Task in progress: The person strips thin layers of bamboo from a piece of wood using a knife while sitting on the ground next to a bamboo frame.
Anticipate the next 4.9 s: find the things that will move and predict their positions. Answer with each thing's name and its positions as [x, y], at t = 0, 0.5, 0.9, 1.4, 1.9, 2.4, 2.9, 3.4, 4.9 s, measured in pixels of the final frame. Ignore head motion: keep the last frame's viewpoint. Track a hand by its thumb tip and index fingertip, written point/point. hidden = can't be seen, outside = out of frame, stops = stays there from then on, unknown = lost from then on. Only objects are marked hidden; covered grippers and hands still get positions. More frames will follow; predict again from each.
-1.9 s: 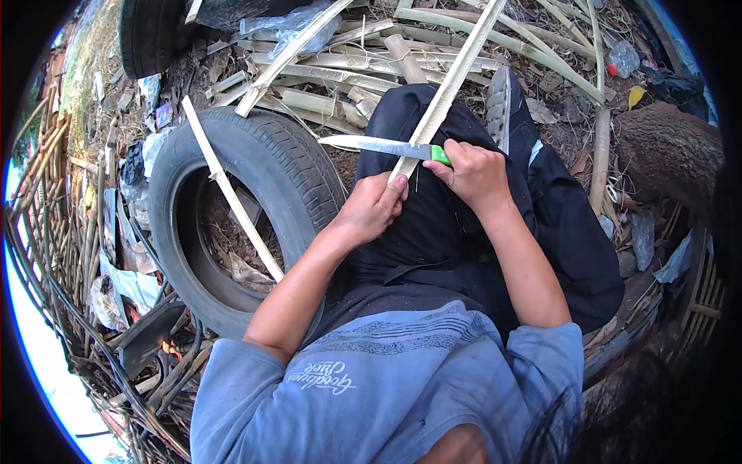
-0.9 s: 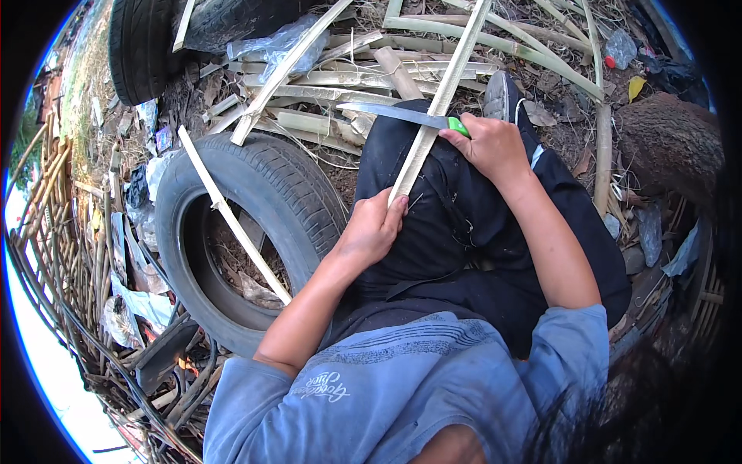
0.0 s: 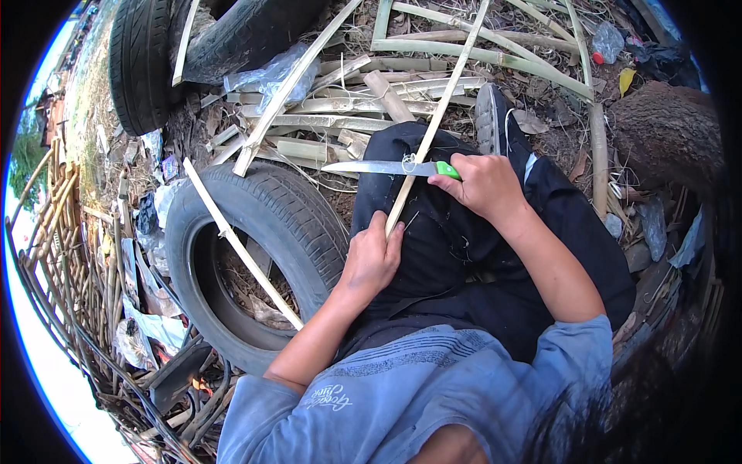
knife with green handle: [406, 168] [511, 41] [408, 160] [461, 48] [402, 162] [402, 127] [440, 68] [559, 29] [423, 132]
long split bamboo strip: [441, 110] [437, 109] [443, 98] [431, 100] [430, 93] [425, 98] [428, 91] [429, 92] [451, 94]
left hand: [399, 225]/[385, 231] [395, 225]/[385, 229] [393, 219]/[392, 222] [395, 212]/[394, 214] [390, 214]/[390, 219] [388, 216]/[387, 220] [387, 212]/[383, 227] [388, 213]/[389, 221] [384, 203]/[382, 232]
right hand: [429, 183]/[464, 179] [514, 50]/[531, 73] [428, 174]/[464, 166] [469, 68]/[497, 81] [427, 165]/[460, 146] [436, 121]/[469, 106] [483, 62]/[513, 63] [567, 59]/[582, 72] [448, 148]/[467, 150]

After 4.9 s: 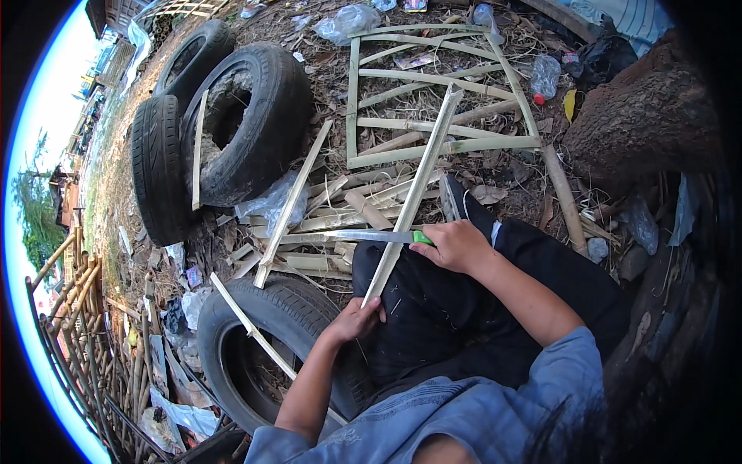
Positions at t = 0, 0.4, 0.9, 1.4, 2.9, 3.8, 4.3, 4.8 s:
knife with green handle: [394, 237] [398, 232] [466, 123] [470, 119] [434, 191] [400, 238] [436, 143] [435, 159]
left hand: [378, 297]/[381, 320] [384, 297]/[377, 321] [386, 297]/[380, 321] [384, 295]/[382, 322] [378, 294]/[378, 321] [372, 286]/[363, 318] stops
right hand: [415, 245]/[434, 241] [415, 239]/[437, 233] [476, 134]/[499, 138] [472, 160]/[495, 160] [459, 208]/[481, 200] [416, 245]/[436, 237] [450, 156]/[470, 152] [450, 170]/[473, 166]

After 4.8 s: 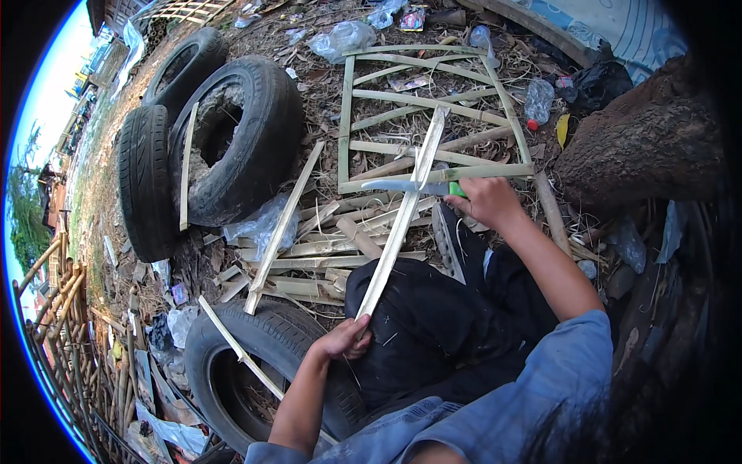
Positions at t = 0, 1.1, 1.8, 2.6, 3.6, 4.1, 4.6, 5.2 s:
knife with green handle: [429, 188] [478, 130] [441, 213] [464, 252] [452, 193] [403, 262] [474, 161] [458, 223]
long split bamboo strip: [405, 215] [421, 210] [406, 212] [401, 226] [409, 239] [405, 232] [411, 234] [413, 228]
left hand: [366, 313]/[357, 344] [365, 312]/[353, 340] [362, 310]/[351, 340] [365, 316]/[343, 315] [376, 329]/[361, 331] [371, 330]/[358, 331] stops
right hand: [444, 200]/[466, 196] [474, 159]/[496, 156] [458, 228]/[480, 221] [466, 272]/[466, 284] [461, 215]/[476, 216] [426, 254]/[448, 245] [473, 217]/[501, 206] [474, 235]/[496, 227]

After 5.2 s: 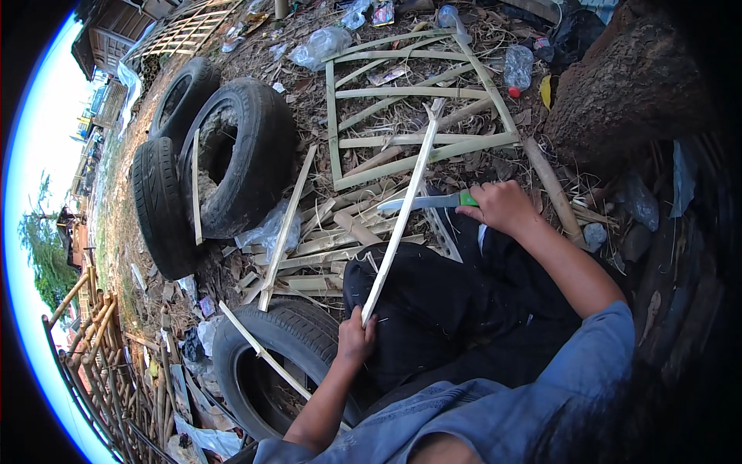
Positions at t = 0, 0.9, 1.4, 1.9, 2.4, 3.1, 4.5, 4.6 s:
knife with green handle: [442, 201] [386, 261] [445, 138] [413, 199] [417, 216] [469, 106] [451, 201] [459, 211]
long split bamboo strip: [405, 212] [401, 213] [411, 221] [400, 214] [401, 213] [404, 210] [381, 201] [383, 201]
right hand: [459, 210]/[482, 199] [406, 268]/[430, 261] [452, 151]/[476, 154] [441, 187]/[465, 179] [448, 177]/[472, 164] [481, 133]/[506, 136] [431, 236]/[434, 244] [448, 235]/[450, 238]

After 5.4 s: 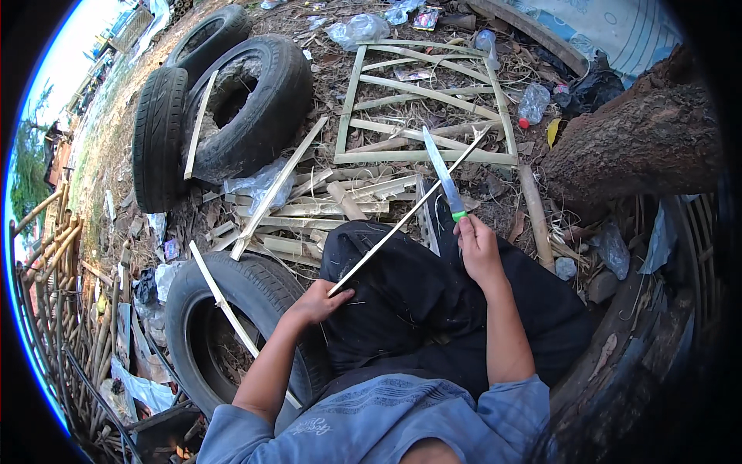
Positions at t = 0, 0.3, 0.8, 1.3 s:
knife with green handle: [449, 188] [471, 175] [470, 188] [456, 191]
right hand: [462, 217]/[459, 232] [480, 197]/[477, 217] [483, 206]/[481, 229] [467, 207]/[467, 222]

